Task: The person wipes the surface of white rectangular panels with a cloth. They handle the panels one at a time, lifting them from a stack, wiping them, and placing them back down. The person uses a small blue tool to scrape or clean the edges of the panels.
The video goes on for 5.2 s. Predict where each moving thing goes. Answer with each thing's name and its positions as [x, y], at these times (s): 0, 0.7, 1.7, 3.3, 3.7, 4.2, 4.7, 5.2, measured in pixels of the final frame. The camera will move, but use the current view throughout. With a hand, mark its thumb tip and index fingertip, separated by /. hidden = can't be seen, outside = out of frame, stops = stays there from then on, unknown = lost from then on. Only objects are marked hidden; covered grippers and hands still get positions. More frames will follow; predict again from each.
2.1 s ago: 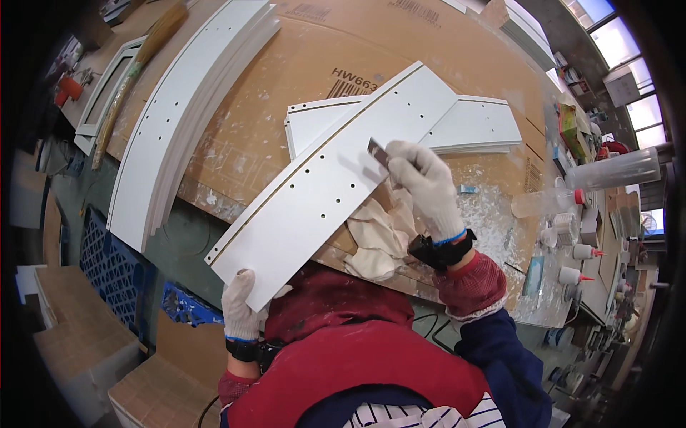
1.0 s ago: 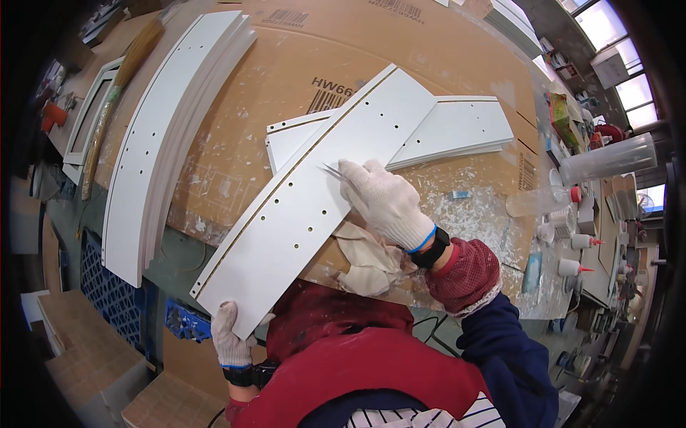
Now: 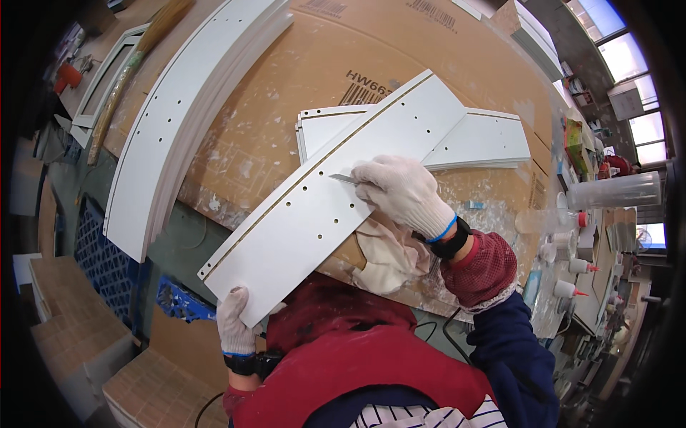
white rectangular panel: [330, 193] [339, 202] [356, 194] [348, 192] [353, 195] [349, 193] [349, 175] [376, 148]
thin metal scraper blade: [343, 178] hidden [466, 101] [392, 80] [438, 62] [418, 64] hidden hidden
left hand: [238, 288]/[252, 281] [239, 314]/[238, 299] [229, 309]/[239, 293] [239, 306]/[243, 294] [242, 309]/[241, 298] [242, 297]/[247, 289] [277, 272]/[286, 253] [341, 254]/[343, 229]
right hand: [364, 190]/[364, 181] [383, 113]/[375, 106] [470, 113]/[471, 110] [413, 86]/[413, 84] [441, 69]/[440, 64] [429, 76]/[431, 74] [353, 147]/[342, 137] [321, 208]/[302, 194]

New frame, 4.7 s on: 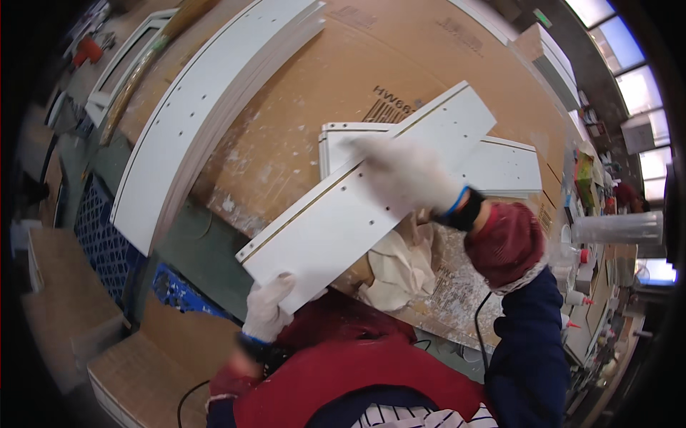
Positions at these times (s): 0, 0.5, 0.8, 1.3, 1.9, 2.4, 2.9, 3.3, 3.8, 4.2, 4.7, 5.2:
white rectangular panel: [373, 193] [403, 170] [390, 190] [399, 176] [400, 183] [398, 193] [401, 191] [398, 194] [400, 197] [399, 198] [399, 196] [399, 192]
thin metal scraper blade: hidden hidden hidden hidden [453, 140] [429, 179] [398, 225] [369, 264] [364, 283] [361, 296] [361, 292] [362, 288]
left hand: [289, 279]/[298, 261] [353, 268]/[357, 244] [358, 265]/[364, 245] [361, 262]/[369, 243] [281, 230]/[319, 221] [287, 216]/[321, 208] [299, 221]/[320, 211] [306, 221]/[324, 209] [336, 227]/[340, 216] [336, 227]/[341, 218] [336, 227]/[340, 216] [332, 240]/[338, 226]
right hand: [381, 166]/[371, 155] [341, 221]/[324, 205] [377, 157]/[367, 137] [349, 197]/[338, 187] [458, 156]/[454, 140] [353, 314]/[333, 302] [374, 280]/[356, 257] [389, 284]/[377, 269] [365, 321]/[356, 313] [367, 318]/[352, 309] [383, 305]/[373, 291] [389, 295]/[373, 285]

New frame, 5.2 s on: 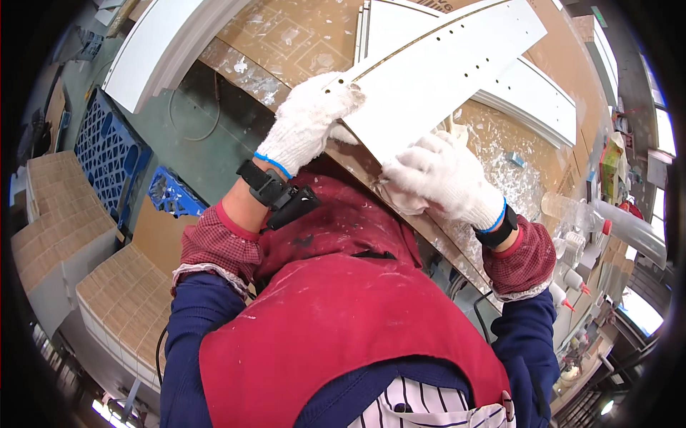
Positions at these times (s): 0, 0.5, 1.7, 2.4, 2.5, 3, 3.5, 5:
white rectangular panel: [439, 70] [442, 68] [445, 65] [464, 75] [463, 75] [459, 77] [463, 76] [461, 71]
thin metal scraper blade: [381, 174] [382, 168] [463, 105] [499, 44] [488, 65] [492, 80] [495, 97] hidden
left hand: [354, 111]/[363, 96] [361, 93]/[362, 92] [355, 99]/[364, 96] [377, 165]/[378, 170] [378, 166]/[380, 170] [346, 171]/[340, 130] [366, 173]/[347, 111] [304, 114]/[368, 156]
right hand: [411, 188]/[396, 169] [417, 183]/[392, 156] [469, 129]/[470, 111] [509, 55]/[510, 54] [496, 79]/[498, 75] [445, 224]/[442, 212] [503, 120]/[505, 109] [426, 104]/[428, 97]

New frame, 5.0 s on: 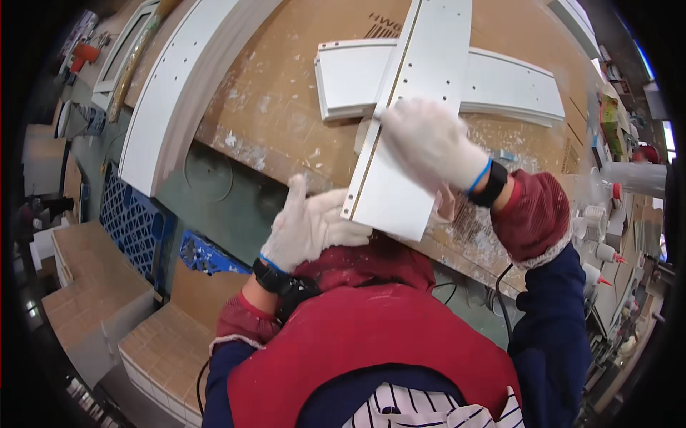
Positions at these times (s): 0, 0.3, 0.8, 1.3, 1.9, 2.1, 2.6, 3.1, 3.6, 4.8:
white rectangular panel: [422, 91] [422, 105] [431, 83] [356, 76] [367, 92] [365, 98] [369, 123] [377, 126] [377, 125] [372, 122]
thin metal scraper blade: hidden hidden [437, 198] [455, 176] [323, 140] [411, 45] [416, 15] [446, 2] outside [492, 13]
left hand: [291, 172]/[359, 195] [305, 177]/[357, 188] [387, 198]/[407, 168] [297, 204]/[298, 175] [284, 230]/[299, 207] [287, 243]/[300, 218] [275, 262]/[278, 249] [275, 263]/[279, 252] [275, 260]/[279, 251] [272, 269]/[278, 262]
right hand: [398, 133]/[398, 126] [399, 265]/[382, 258] [446, 216]/[442, 207] [458, 195]/[458, 187] [346, 150]/[348, 143] [427, 62]/[423, 54] [434, 25]/[434, 23] [456, 6]/[457, 5] [475, 0]/outside [499, 21]/[501, 19]

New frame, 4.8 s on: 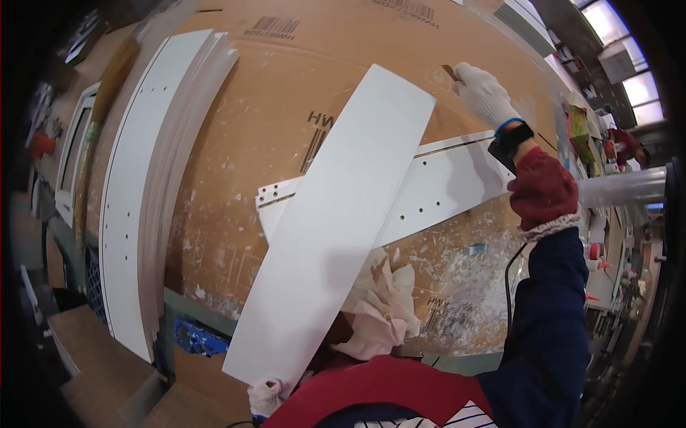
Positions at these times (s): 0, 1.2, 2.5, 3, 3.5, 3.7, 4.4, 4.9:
white rectangular panel: [332, 219] [302, 290] [299, 293] [306, 267] [312, 249] [308, 254] [312, 228] [304, 220]
thin metal scraper blade: [450, 73] [316, 259] hidden [246, 247] [257, 304] [354, 134] [477, 112] [447, 282]
left hand: [270, 380]/[273, 371] [235, 348]/[254, 316] [306, 357]/[310, 337] [307, 346]/[312, 328] [307, 354]/[308, 333] [291, 361]/[296, 337] [256, 378]/[256, 357] [254, 375]/[255, 359]
right hand: [460, 82]/[461, 77] [339, 272]/[335, 263] [279, 265]/[269, 254] [272, 266]/[262, 248] [279, 313]/[275, 300] [370, 149]/[374, 141] [478, 128]/[481, 124] [471, 269]/[476, 251]

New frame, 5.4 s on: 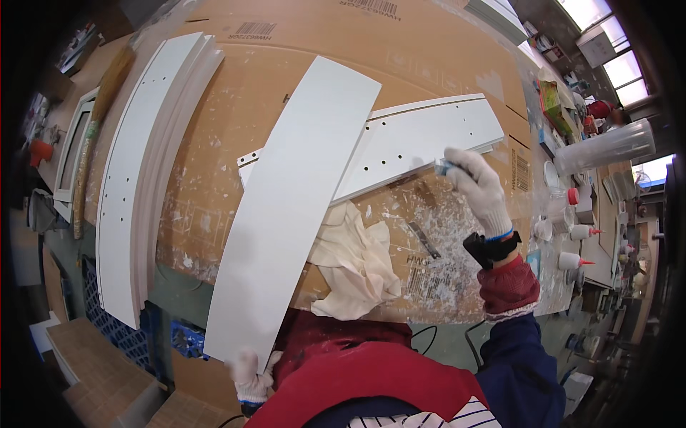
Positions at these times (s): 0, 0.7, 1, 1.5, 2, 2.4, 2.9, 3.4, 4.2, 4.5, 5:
white rectangular panel: [287, 198] [291, 202] [292, 203] [291, 203] [292, 203] [291, 204] [294, 208] [295, 208] [283, 228] [282, 234] [274, 239]
small blue tool: [445, 167] [390, 72] [396, 76] [391, 72] [394, 72] [393, 74] [328, 42] [328, 45] [324, 325] [287, 374] [269, 383]
left hand: [247, 354]/[248, 339] [250, 361]/[254, 351] [248, 360]/[252, 352] [249, 362]/[253, 351] [250, 362]/[252, 350] [248, 361]/[254, 345] [249, 358]/[256, 348] [252, 358]/[258, 349] [267, 306]/[286, 285] [240, 303]/[249, 274] [244, 297]/[256, 280]
right hand: [452, 173]/[449, 156] [394, 79]/[391, 61] [397, 82]/[395, 65] [392, 81]/[392, 62] [393, 81]/[394, 63] [391, 80]/[394, 62] [331, 45]/[330, 27] [336, 41]/[331, 33] [355, 291]/[342, 263] [316, 332]/[301, 317] [310, 342]/[292, 338]

